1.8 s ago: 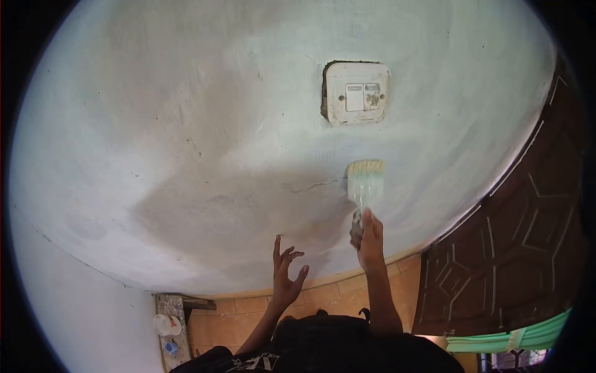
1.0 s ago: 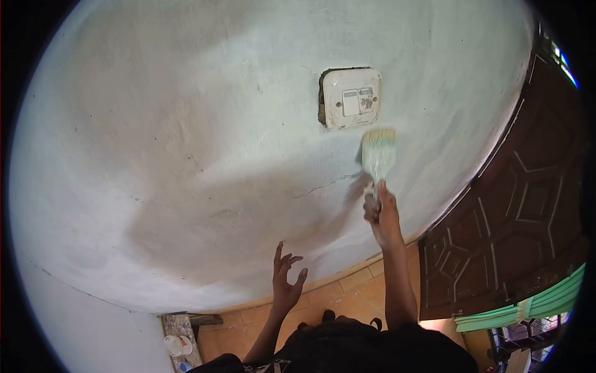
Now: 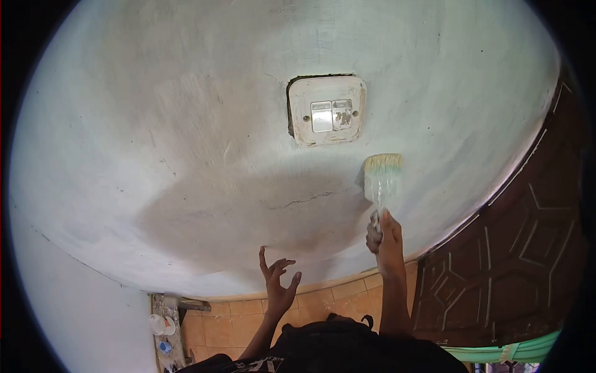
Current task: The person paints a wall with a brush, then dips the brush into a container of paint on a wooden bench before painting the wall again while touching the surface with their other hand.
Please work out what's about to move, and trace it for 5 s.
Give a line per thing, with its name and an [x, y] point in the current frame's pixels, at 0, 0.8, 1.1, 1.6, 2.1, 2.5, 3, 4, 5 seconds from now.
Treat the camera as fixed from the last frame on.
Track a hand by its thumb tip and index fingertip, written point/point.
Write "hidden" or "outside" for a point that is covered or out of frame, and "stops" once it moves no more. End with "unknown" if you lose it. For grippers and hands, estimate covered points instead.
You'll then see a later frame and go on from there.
wide paint brush: [383, 186] [388, 162] [412, 147] [414, 140] [424, 120] [436, 162] [425, 122] [374, 188] [322, 187]
left hand: [299, 273]/[293, 263] [332, 260]/[325, 248] [343, 260]/[340, 245] [349, 261]/[345, 247] [353, 262]/[348, 246] [350, 262]/[345, 249] [350, 263]/[344, 249] [346, 262]/[342, 245] [291, 276]/[287, 257]
right hand: [388, 207]/[373, 222] [391, 183]/[374, 197] [417, 174]/[399, 189] [419, 168]/[403, 186] [428, 149]/[412, 165] [432, 190]/[413, 187] [426, 152]/[406, 165] [382, 212]/[367, 222] [322, 213]/[313, 228]

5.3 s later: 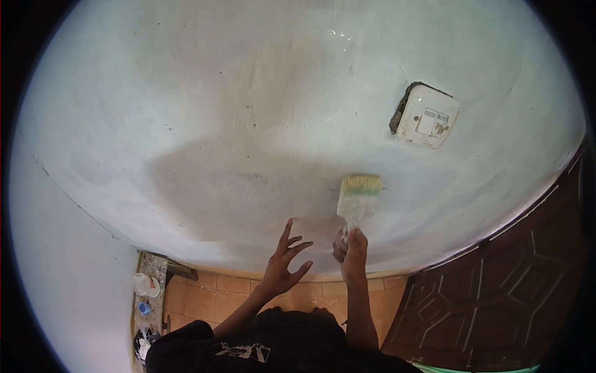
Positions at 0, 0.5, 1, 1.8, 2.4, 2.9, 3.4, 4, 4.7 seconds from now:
wide paint brush: [357, 206] [371, 207] [386, 215] [455, 218] [464, 178] [491, 177] [486, 163] [486, 158] [479, 182]
left hand: [311, 263]/[313, 243] [303, 267]/[305, 248] [314, 266]/[316, 246] [344, 239]/[335, 228] [389, 249]/[388, 245] [407, 248]/[408, 242] [402, 257]/[403, 250] unknown
right hand: [356, 225]/[340, 235] [363, 222]/[352, 238] [383, 228]/[367, 242] [453, 234]/[442, 241] [463, 194]/[452, 204] [493, 196]/[484, 190] [482, 190]/[468, 188] [481, 188]/[467, 195] [479, 203]/[465, 206]

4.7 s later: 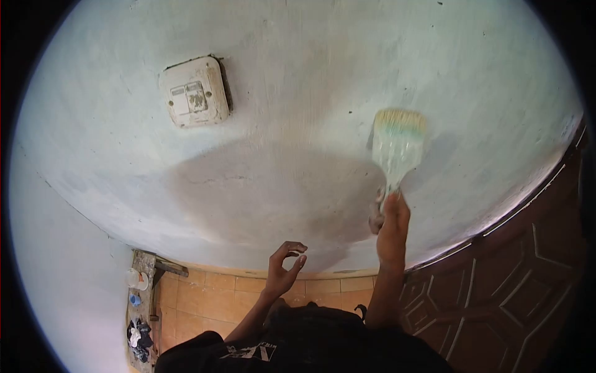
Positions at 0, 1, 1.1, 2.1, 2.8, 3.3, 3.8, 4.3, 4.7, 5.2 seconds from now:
wide paint brush: [398, 156] [434, 133] [423, 156] [412, 145] [266, 258] [207, 267] [174, 251] [120, 249] [102, 250] [86, 242]
left hand: [304, 257]/[304, 249] [304, 256]/[303, 249] [303, 257]/[303, 250] [297, 268]/[298, 259] [223, 289]/[222, 280] [186, 287]/[184, 279] [166, 281]/[164, 274] [110, 271]/[109, 267] [97, 272]/[96, 268] [84, 265]/[84, 263]
right hand: [396, 188]/[378, 194] [429, 174]/[411, 173] [421, 187]/[403, 188] [409, 181]/[390, 185] [252, 287]/[249, 286] [202, 288]/[204, 292] [175, 267]/[179, 276] [122, 262]/[126, 270] [103, 260]/[107, 268] [87, 249]/[91, 256]

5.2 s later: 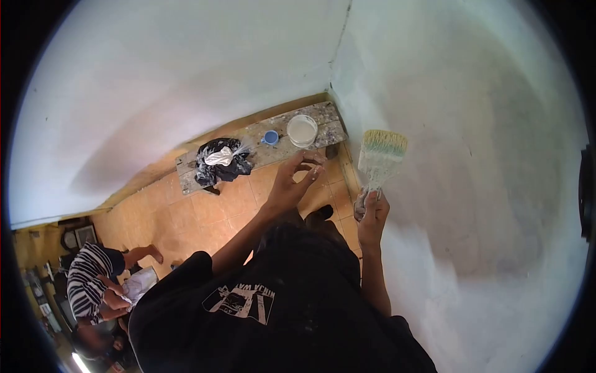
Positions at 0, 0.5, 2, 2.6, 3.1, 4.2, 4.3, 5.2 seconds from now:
wide paint brush: [379, 165] [312, 124] [302, 128] stops
left hand: [320, 168]/[320, 159] [283, 115]/[284, 114] [292, 117]/[290, 121] stops
right hand: [374, 189]/[361, 197] [310, 137]/[302, 147] [303, 130]/[307, 129] [304, 129]/[307, 128] [304, 129]/[306, 128] [303, 131]/[305, 134] stops

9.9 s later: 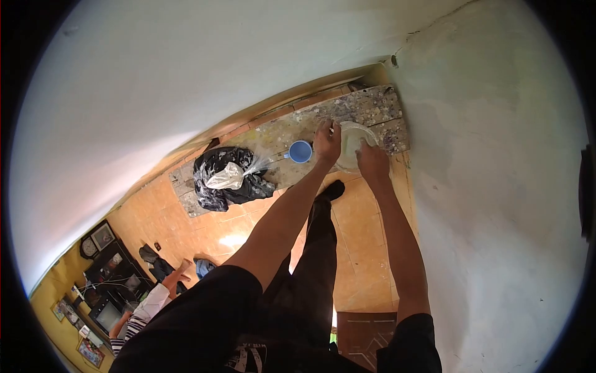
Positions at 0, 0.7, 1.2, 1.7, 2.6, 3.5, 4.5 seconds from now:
wide paint brush: [357, 144] [358, 146] [358, 149] [360, 145] [360, 160] [357, 139] [356, 143]
right hand: [360, 152]/[365, 142] [358, 153]/[363, 141] [358, 156]/[364, 147] [361, 154]/[369, 147] [364, 176]/[366, 179] [360, 145]/[363, 147] [358, 150]/[360, 152]

